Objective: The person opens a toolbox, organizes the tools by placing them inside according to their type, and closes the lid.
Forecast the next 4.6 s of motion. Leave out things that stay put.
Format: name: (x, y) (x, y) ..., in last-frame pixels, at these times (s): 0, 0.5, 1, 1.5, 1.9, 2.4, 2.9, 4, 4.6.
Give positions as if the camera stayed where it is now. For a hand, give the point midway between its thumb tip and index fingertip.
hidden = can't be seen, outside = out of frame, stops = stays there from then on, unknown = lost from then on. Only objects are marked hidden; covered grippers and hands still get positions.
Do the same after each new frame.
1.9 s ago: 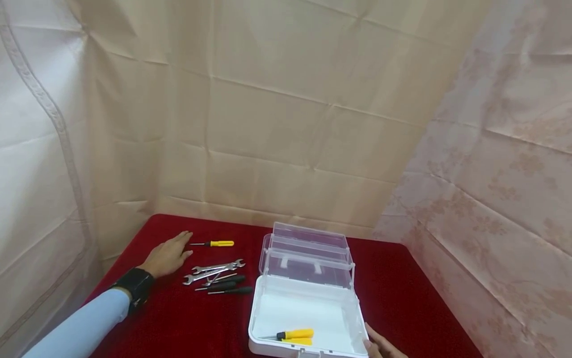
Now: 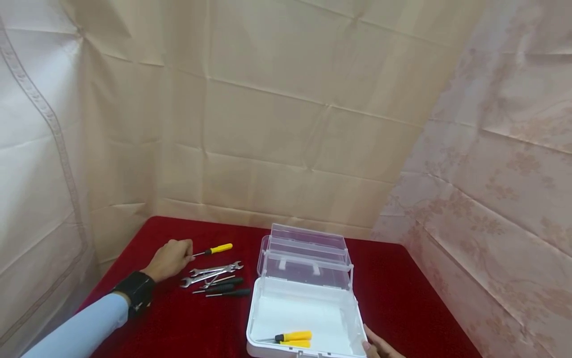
yellow-handled screwdriver: (214, 251) (210, 251) (212, 252) (218, 257) (223, 261) (227, 264) (232, 267) (236, 272) (240, 279)
left hand: (194, 259) (192, 261) (191, 262) (194, 267) (197, 272) (201, 276) (205, 279) (207, 284) (212, 289)

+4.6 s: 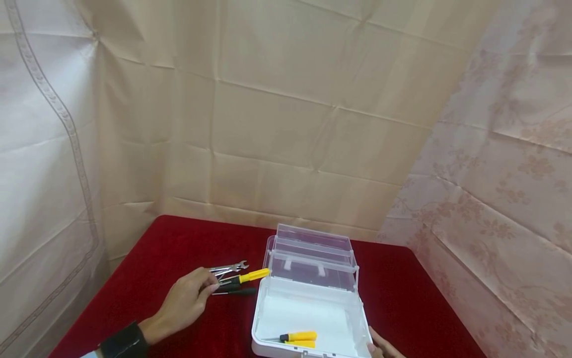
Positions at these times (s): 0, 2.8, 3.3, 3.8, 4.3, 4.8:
yellow-handled screwdriver: (246, 277) (273, 301) (277, 310) (277, 323) (277, 328) (288, 334)
left hand: (217, 287) (244, 306) (251, 311) (254, 315) (258, 312) (225, 286)

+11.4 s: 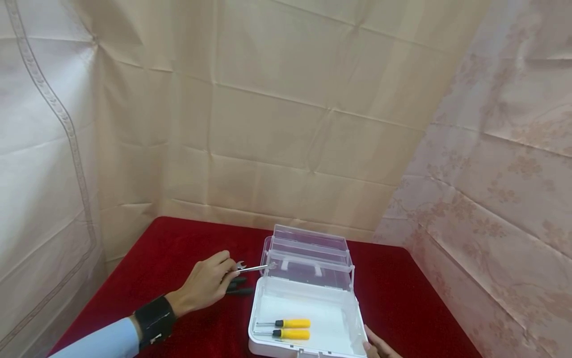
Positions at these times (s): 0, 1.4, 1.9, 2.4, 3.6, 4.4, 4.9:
silver open-ended wrench: (254, 268) (265, 273) (272, 275) (275, 276) (292, 277) (296, 285) (296, 285)
left hand: (238, 275) (251, 276) (259, 278) (264, 276) (284, 278) (266, 272) (201, 274)

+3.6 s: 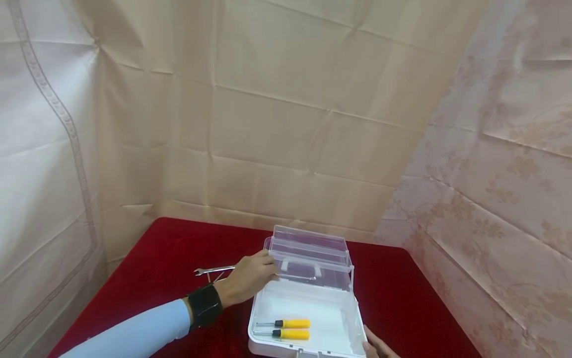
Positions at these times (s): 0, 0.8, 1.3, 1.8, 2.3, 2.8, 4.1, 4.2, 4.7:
silver open-ended wrench: (219, 270) (219, 270) (218, 269) (219, 271) (215, 274) (214, 275) (208, 269) (208, 267) (211, 264)
left hand: (284, 278) (265, 272) (202, 274) (203, 279) (199, 280) (202, 282) (192, 278) (192, 277) (193, 273)

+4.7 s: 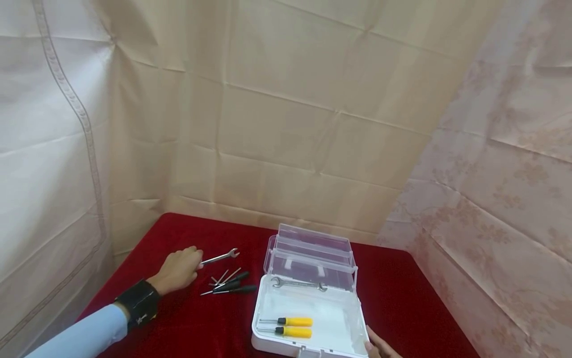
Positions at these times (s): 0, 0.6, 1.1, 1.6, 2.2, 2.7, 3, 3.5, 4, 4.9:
silver open-ended wrench: (218, 259) (225, 258) (228, 259) (234, 257) (239, 257) (246, 258) (248, 259) (253, 259) (258, 260) (272, 267)
left hand: (199, 268) (205, 265) (208, 266) (216, 261) (221, 262) (227, 264) (230, 265) (236, 265) (241, 264) (254, 268)

